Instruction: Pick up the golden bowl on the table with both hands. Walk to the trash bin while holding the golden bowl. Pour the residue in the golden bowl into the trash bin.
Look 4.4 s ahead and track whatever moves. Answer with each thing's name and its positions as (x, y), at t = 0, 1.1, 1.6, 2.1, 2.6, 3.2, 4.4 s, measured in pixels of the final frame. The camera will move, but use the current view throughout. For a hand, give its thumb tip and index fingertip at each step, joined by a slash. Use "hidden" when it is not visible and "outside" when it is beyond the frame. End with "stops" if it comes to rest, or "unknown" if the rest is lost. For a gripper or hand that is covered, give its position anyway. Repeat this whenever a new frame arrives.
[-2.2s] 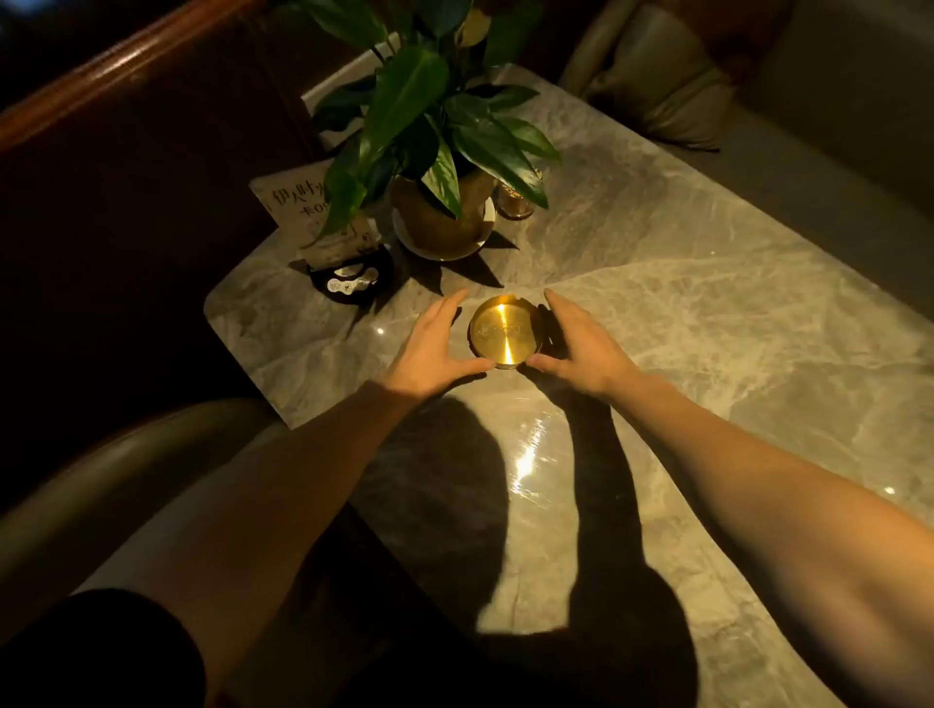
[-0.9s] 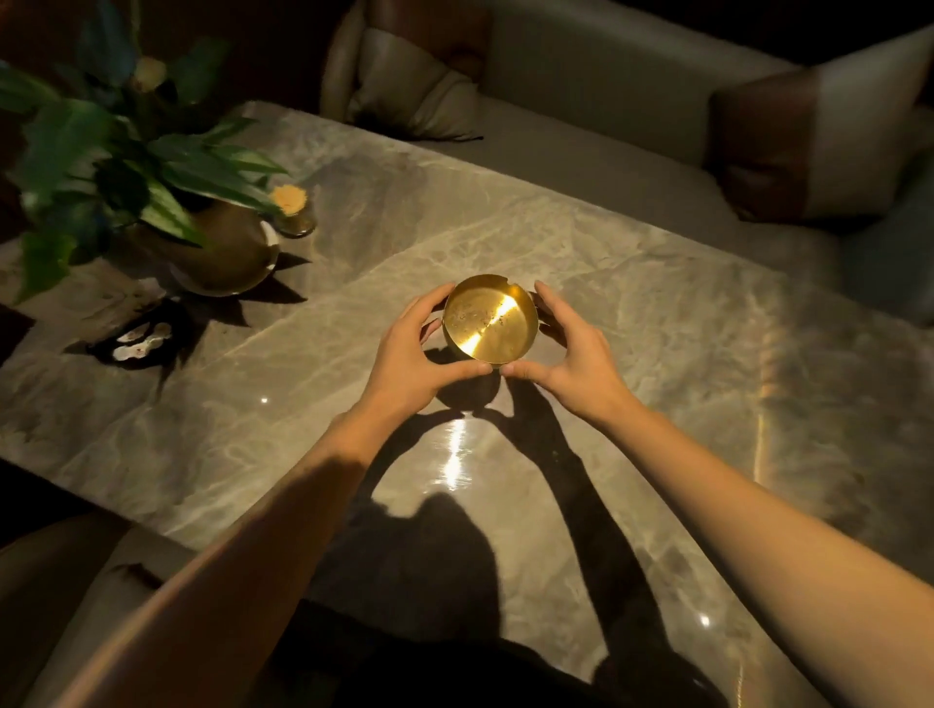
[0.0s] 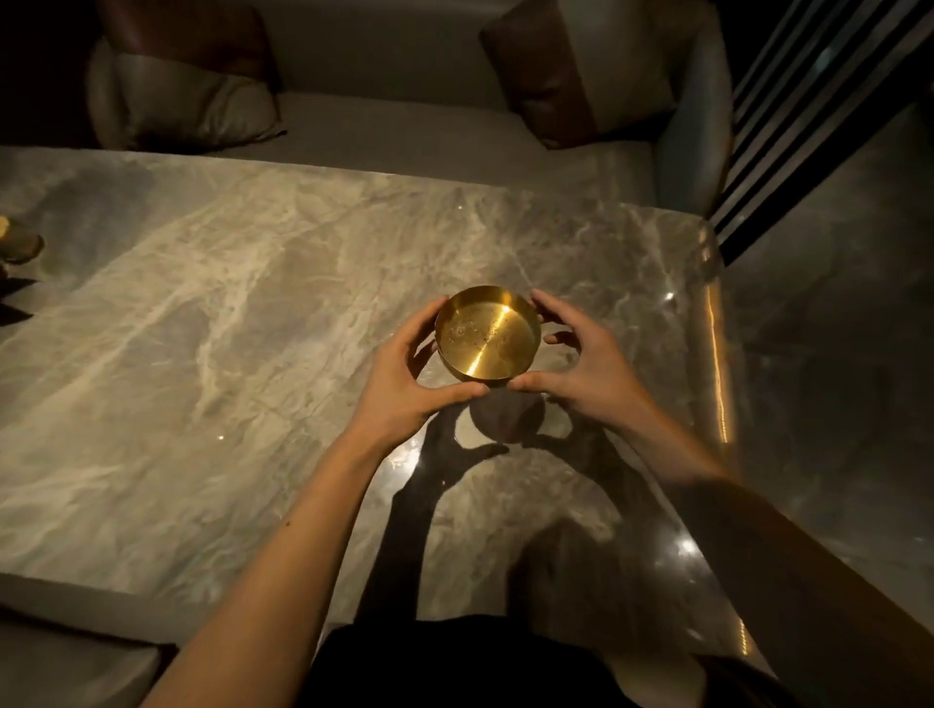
golden metal bowl: (487, 334) (706, 362) (898, 367) (851, 407) (774, 440) (701, 451) (687, 446)
left hand: (485, 396)/(452, 305) (694, 422)/(667, 331) (892, 420)/(832, 340) (859, 432)/(807, 388) (778, 448)/(757, 440) (699, 447)/(680, 454) (700, 469)/(664, 435)
right hand: (509, 389)/(530, 292) (737, 420)/(751, 331) (922, 420)/(923, 355) (875, 442)/(880, 400) (792, 458)/(792, 437) (712, 453)/(711, 453) (703, 447)/(702, 444)

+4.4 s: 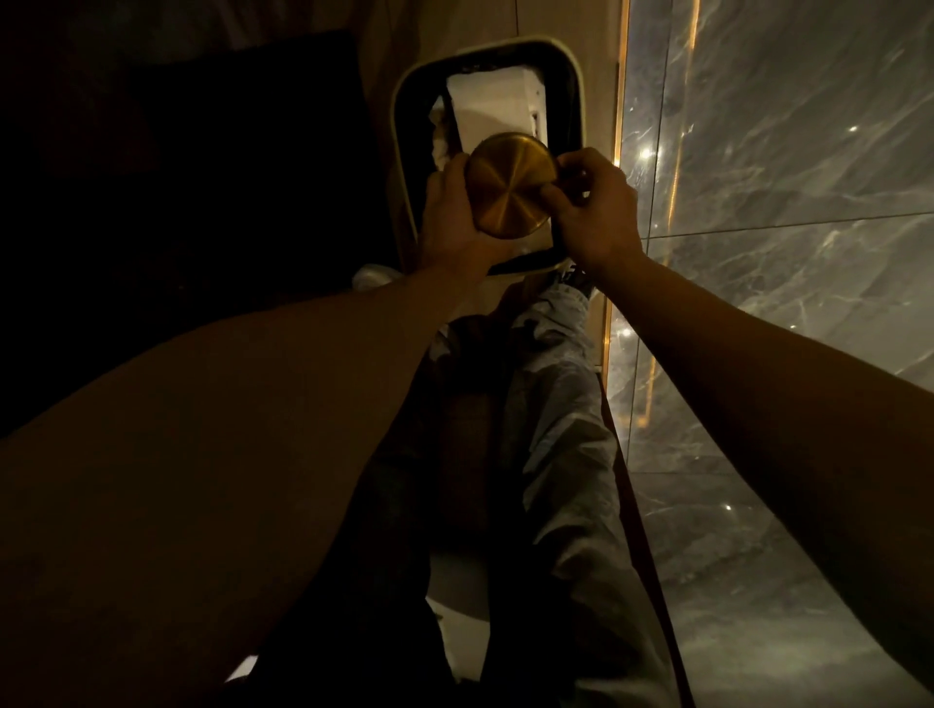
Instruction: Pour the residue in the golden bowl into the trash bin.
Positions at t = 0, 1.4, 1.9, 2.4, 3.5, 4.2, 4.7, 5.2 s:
golden metal bowl: (511, 185) (507, 190) (500, 205) (508, 185) (496, 192) (506, 200) (533, 192) (546, 196)
left hand: (528, 245)/(466, 162) (553, 248)/(504, 148) (540, 261)/(500, 172) (547, 244)/(512, 160) (539, 251)/(501, 160) (541, 256)/(504, 162) (545, 257)/(511, 154) (531, 149)/(529, 175)
right hand: (542, 182)/(554, 166) (516, 218)/(523, 144) (523, 206)/(519, 135) (514, 219)/(508, 143) (509, 225)/(500, 155) (536, 224)/(523, 154) (572, 183)/(562, 145) (604, 172)/(580, 175)

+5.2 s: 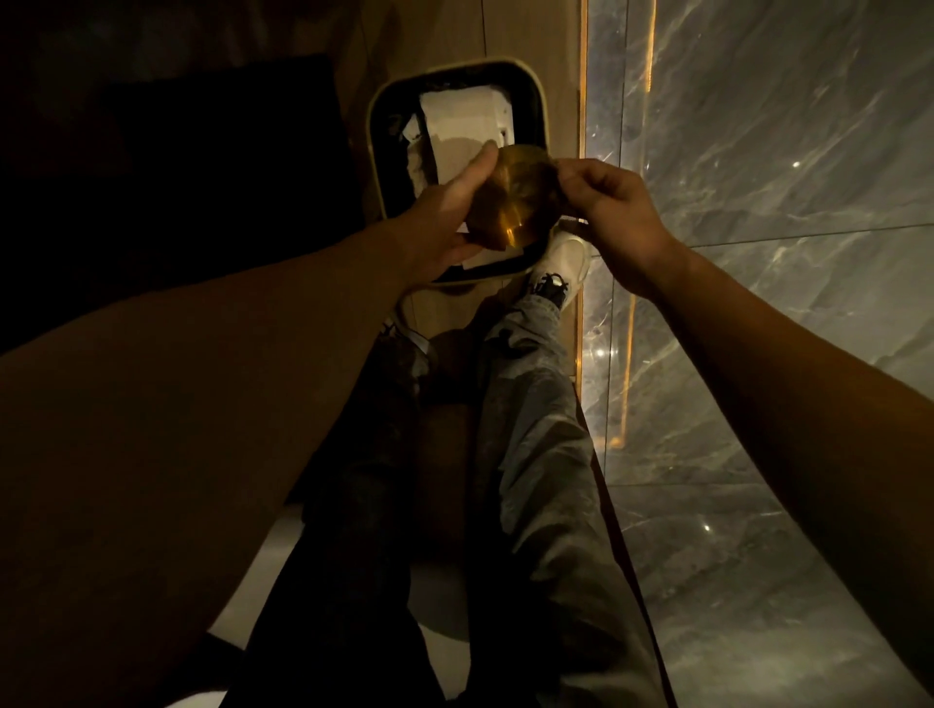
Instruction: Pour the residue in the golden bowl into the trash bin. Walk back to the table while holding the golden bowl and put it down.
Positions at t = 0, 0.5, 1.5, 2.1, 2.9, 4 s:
golden metal bowl: (514, 197) (542, 150) hidden hidden hidden outside
left hand: (497, 151)/(498, 179) (514, 150)/(484, 78) unknown
right hand: (565, 174)/(544, 177) (631, 120)/(618, 109) unknown

